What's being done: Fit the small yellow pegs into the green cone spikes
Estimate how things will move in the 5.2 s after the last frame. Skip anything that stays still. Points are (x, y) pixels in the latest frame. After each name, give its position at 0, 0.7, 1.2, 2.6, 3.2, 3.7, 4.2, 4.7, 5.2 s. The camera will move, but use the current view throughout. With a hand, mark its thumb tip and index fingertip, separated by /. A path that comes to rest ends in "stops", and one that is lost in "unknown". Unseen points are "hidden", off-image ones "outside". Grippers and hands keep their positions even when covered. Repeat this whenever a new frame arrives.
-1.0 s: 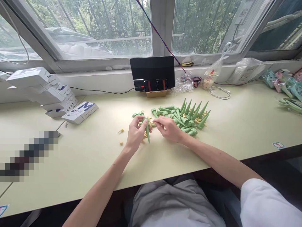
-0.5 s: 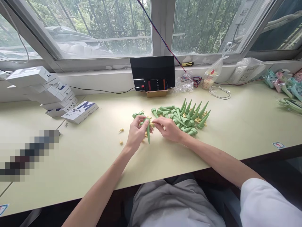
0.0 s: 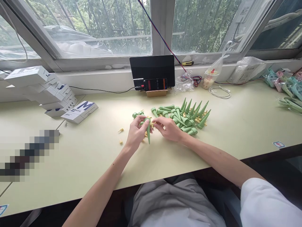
right hand: (154, 125)/(152, 125) (154, 125)/(154, 127) (154, 126)/(153, 127) (154, 124)/(154, 125) (154, 123)/(156, 128) (155, 122)/(159, 129) (153, 124)/(154, 126) stops

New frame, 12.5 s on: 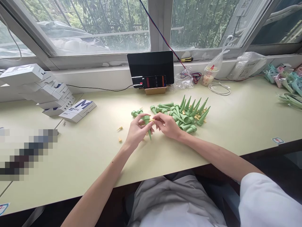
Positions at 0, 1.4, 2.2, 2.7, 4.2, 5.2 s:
right hand: (154, 121)/(154, 122) (154, 121)/(154, 122) (154, 121)/(154, 123) (155, 121)/(155, 124) (154, 117)/(159, 126) (155, 117)/(161, 125)

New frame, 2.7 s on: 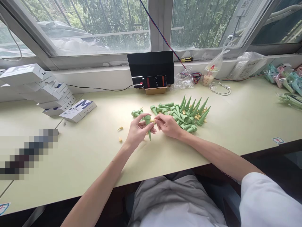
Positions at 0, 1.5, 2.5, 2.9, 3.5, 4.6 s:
green cone spike: (149, 127) (149, 122) (149, 122) (147, 124) (148, 126) (175, 88)
left hand: (157, 123)/(153, 116) (156, 123)/(155, 117) (155, 124)/(156, 117) (152, 119)/(148, 114) (149, 115)/(146, 121) (155, 125)/(156, 135)
right hand: (155, 121)/(155, 124) (155, 117)/(159, 126) (155, 117)/(161, 125) (154, 119)/(155, 117) (150, 130)/(147, 129) (175, 84)/(176, 88)

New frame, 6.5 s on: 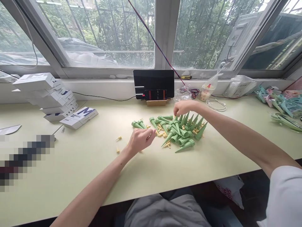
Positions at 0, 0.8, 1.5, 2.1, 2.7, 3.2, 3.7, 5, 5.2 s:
green cone spike: hidden hidden (160, 119) (155, 115) (155, 126) (152, 125) (149, 122) stops
left hand: (153, 131)/(146, 140) (158, 140)/(150, 149) (160, 141)/(151, 149) (158, 138)/(153, 146) (154, 135)/(154, 135) (155, 132)/(154, 130) (152, 130)/(153, 125) (153, 129)/(151, 124) (151, 127)/(150, 124)
right hand: (179, 115)/(176, 117) (167, 120)/(164, 120) (164, 119)/(161, 121) (156, 119)/(154, 118) (154, 130)/(155, 131) (159, 124)/(156, 126) (157, 131)/(156, 132) (158, 128)/(156, 132) (157, 128)/(155, 131)

